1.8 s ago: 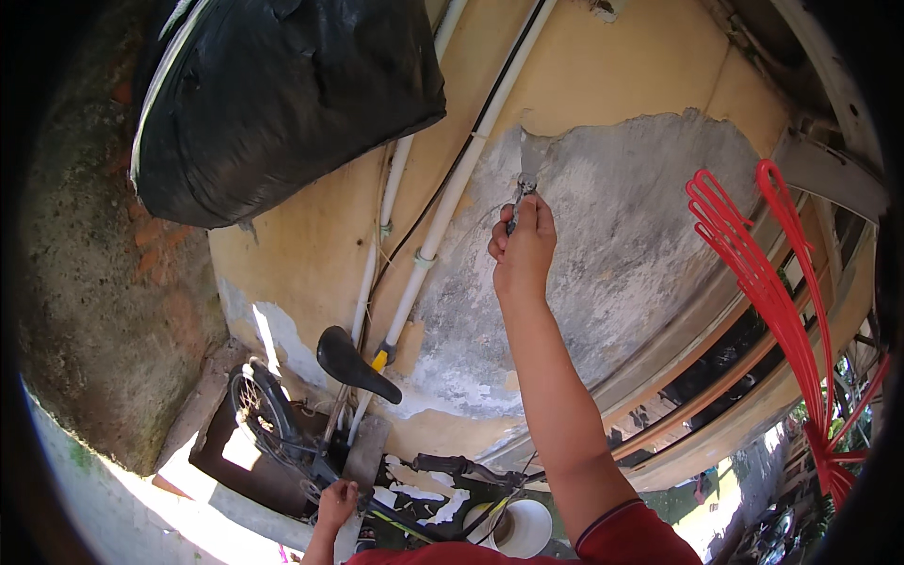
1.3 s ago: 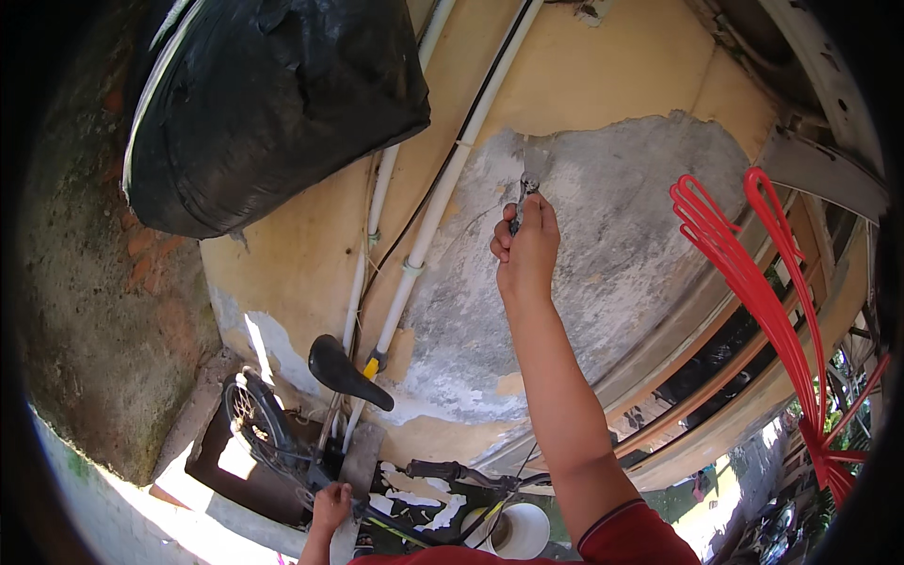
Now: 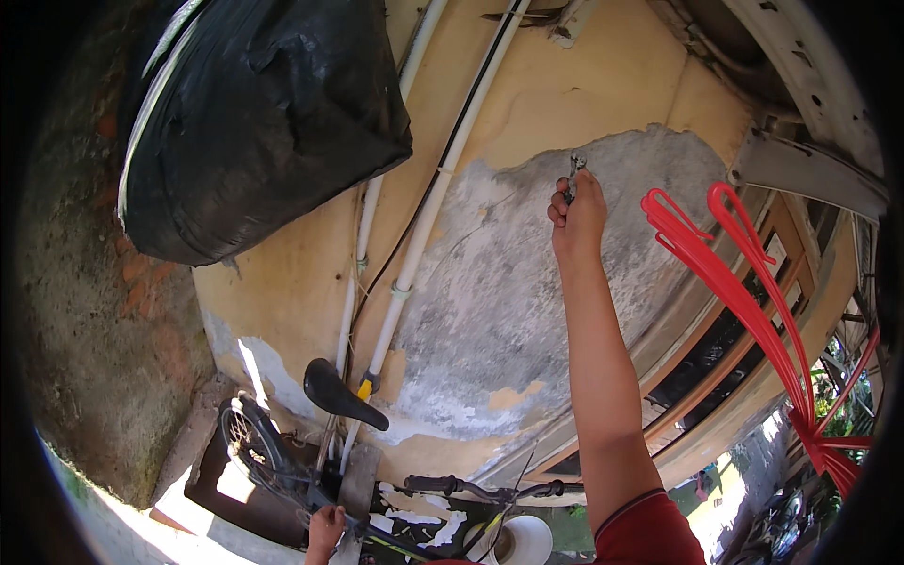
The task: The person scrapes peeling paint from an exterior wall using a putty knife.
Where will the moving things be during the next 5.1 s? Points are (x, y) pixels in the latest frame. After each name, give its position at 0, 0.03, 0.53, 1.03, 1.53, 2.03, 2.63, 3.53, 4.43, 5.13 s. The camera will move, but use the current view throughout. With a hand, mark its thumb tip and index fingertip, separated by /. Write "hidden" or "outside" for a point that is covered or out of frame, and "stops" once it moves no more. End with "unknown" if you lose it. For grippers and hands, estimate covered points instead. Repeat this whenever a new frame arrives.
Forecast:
metal putty knife: (575, 165) (575, 165) (588, 178) (619, 148) (638, 149) (642, 144) (649, 141) (668, 134) (685, 122) (683, 123)
large sheet of peeled yellow paint: (621, 103) (621, 103) (621, 103) (621, 103) (621, 103) (621, 103) (621, 103) (621, 103) (621, 103) (633, 83)
right hand: (581, 173)/(573, 171) (581, 172)/(573, 171) (592, 184)/(584, 183) (625, 154)/(616, 156) (643, 155)/(635, 157) (647, 143)/(638, 145) (660, 137)/(644, 136) (683, 134)/(672, 136) (696, 111)/(686, 116) (693, 98)/(688, 111)

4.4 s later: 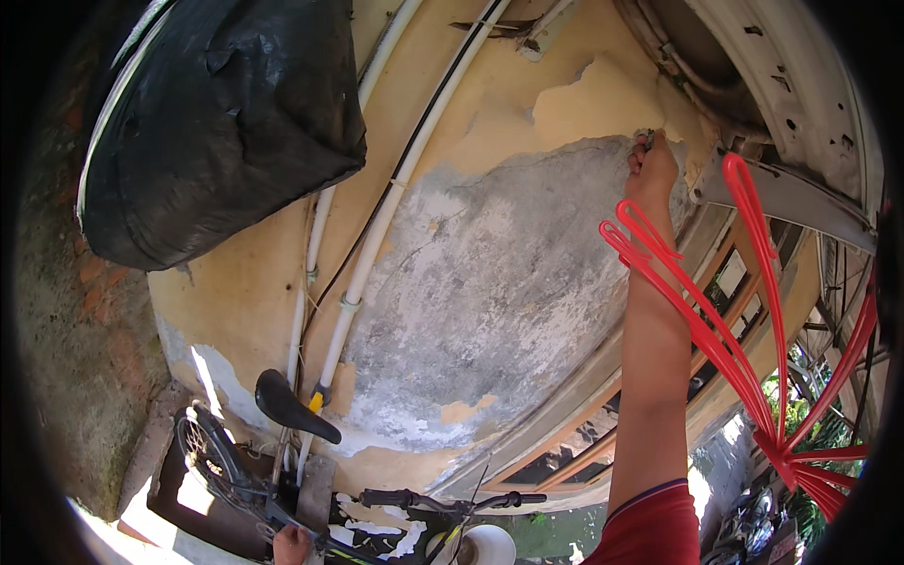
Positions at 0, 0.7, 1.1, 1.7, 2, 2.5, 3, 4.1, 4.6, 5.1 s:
metal putty knife: (647, 140) (645, 141) (652, 144) (650, 144) (642, 142) (543, 125) (513, 314) (551, 451) (512, 343) (520, 199)
large sheet of peeled yellow paint: (596, 103) (595, 100) (601, 97) (596, 102) (593, 106) (559, 86) (494, 235) (510, 459) (494, 464) (494, 464)
left hand: (307, 529)/(303, 528) (297, 535)/(294, 535) (300, 536)/(297, 535) (312, 526)/(309, 531) (318, 525)/(313, 530) (321, 524)/(321, 532) (318, 536)/(316, 541) (307, 532)/(305, 539) (299, 541)/(297, 546) (300, 541)/(298, 546)
right hand: (659, 129)/(649, 134) (657, 117)/(650, 130) (660, 120)/(655, 132) (663, 117)/(655, 127) (657, 115)/(645, 127) (575, 100)/(557, 115) (530, 281)/(513, 294) (563, 455)/(572, 448) (530, 361)/(529, 364) (528, 224)/(516, 228)

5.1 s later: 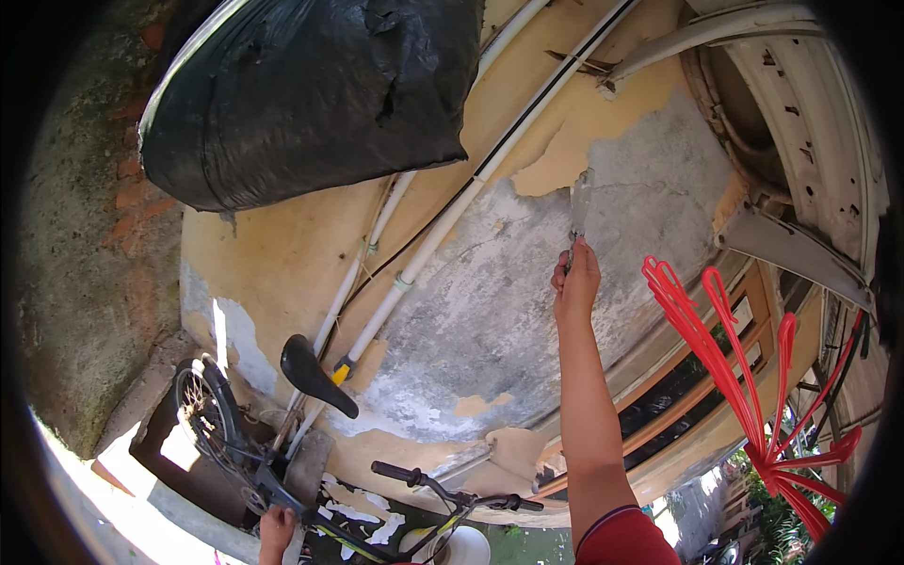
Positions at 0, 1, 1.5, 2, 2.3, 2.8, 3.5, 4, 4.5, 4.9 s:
metal putty knife: (578, 218) (579, 182) (582, 197) (584, 198) (521, 378) (580, 218) (594, 178) (611, 175) (647, 161) (634, 185)
smaller piece of peeled yellow paint: (554, 164) (563, 149) (564, 158) (558, 173) (489, 383) hidden hidden hidden hidden hidden
left hand: (289, 512)/(285, 517) (280, 507)/(279, 514) (282, 511)/(280, 517) (284, 511)/(283, 517) (280, 510)/(281, 518) (291, 499)/(287, 504) (287, 503)/(286, 506) (285, 503)/(283, 507) (285, 497)/(280, 501) (295, 490)/(289, 496)
right hand: (581, 240)/(570, 242) (588, 167)/(573, 177) (605, 149)/(573, 177) (570, 175)/(565, 206) (507, 375)/(524, 379) (584, 253)/(596, 226) (588, 202)/(596, 187) (606, 200)/(615, 187) (641, 183)/(649, 173) (618, 202)/(636, 195)

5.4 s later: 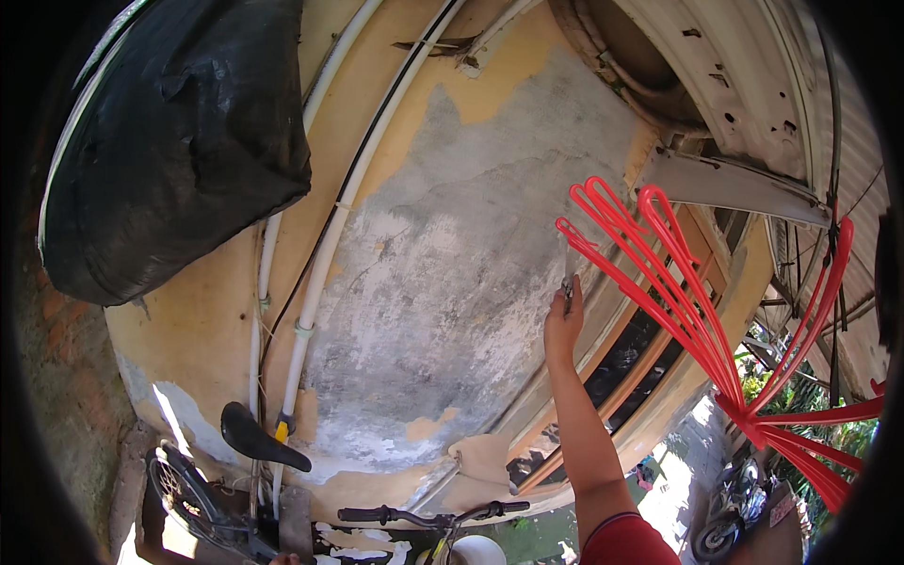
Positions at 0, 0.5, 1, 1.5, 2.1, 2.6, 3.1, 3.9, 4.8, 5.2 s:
metal putty knife: (569, 275) hidden hidden hidden hidden hidden hidden hidden (641, 178) (630, 194)
left hand: (297, 555)/(294, 558) (310, 560)/(307, 563) (313, 556)/(309, 559) (312, 556)/(308, 557) (314, 556)/(310, 558) (316, 558)/(311, 560) (307, 564)/outside outside stops
right hand: (560, 293)/(573, 277) (616, 241)/(620, 228) (626, 216)/(630, 210) (629, 209)/(629, 200) (640, 176)/(638, 172) (651, 164)/(654, 156) (629, 177)/(634, 168) (643, 169)/(645, 159) (635, 206)/(635, 197) (628, 213)/(633, 199)

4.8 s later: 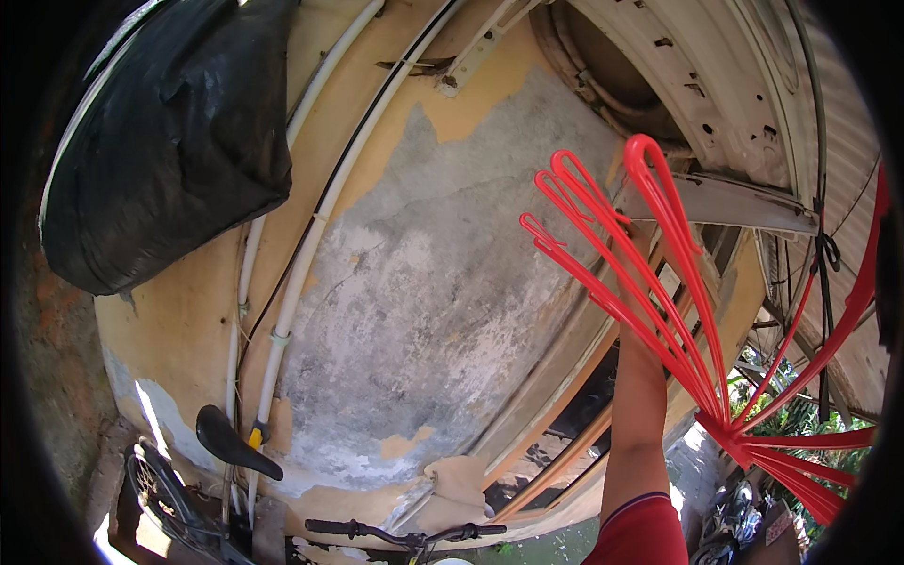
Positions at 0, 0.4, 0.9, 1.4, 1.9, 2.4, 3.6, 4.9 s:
metal putty knife: (621, 198) (609, 214) (620, 189) hidden hidden hidden (541, 325) (473, 437)
right hand: (615, 226)/(615, 217) (607, 233)/(612, 219) (621, 194)/(625, 185) (619, 192)/(623, 184) unknown

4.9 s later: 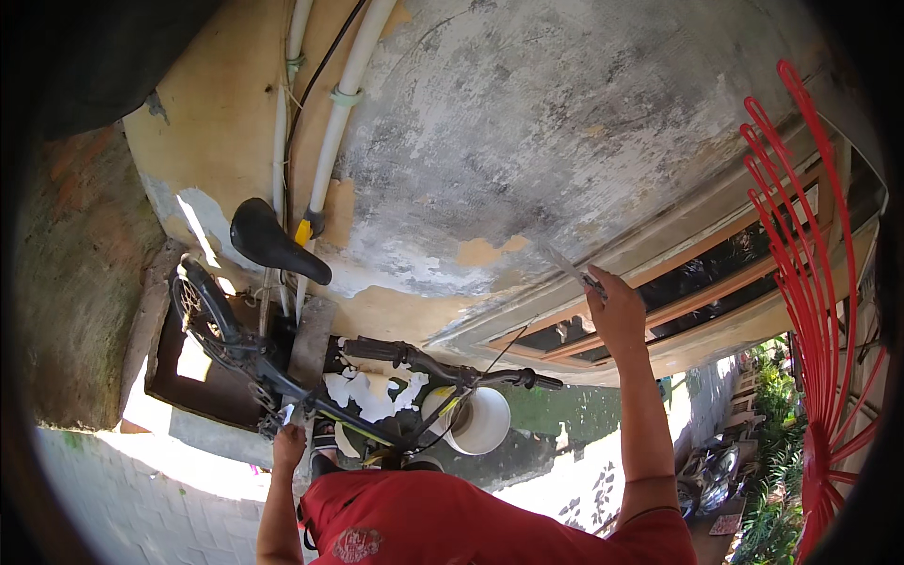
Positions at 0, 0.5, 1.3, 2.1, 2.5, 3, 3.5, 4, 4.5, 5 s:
metal putty knife: (573, 271) (573, 245) (544, 248) (512, 247) (515, 253) (546, 276) (506, 276) (474, 257) (385, 208) (351, 185)
left hand: (301, 427)/(302, 435) (301, 432)/(300, 439) (298, 431)/(299, 441) (289, 462)/(293, 468) (283, 463)/(288, 471) (284, 459)/(288, 466) (289, 455)/(293, 463) (292, 476)/(297, 482) (295, 482)/(300, 488) (291, 475)/(296, 482)
right hand: (590, 286)/(592, 270) (592, 260)/(594, 249) (563, 265)/(565, 252) (537, 263)/(533, 251) (539, 268)/(535, 252) (567, 294)/(565, 280) (528, 298)/(526, 283) (490, 284)/(484, 261) (401, 222)/(400, 206) (366, 179)/(368, 173)

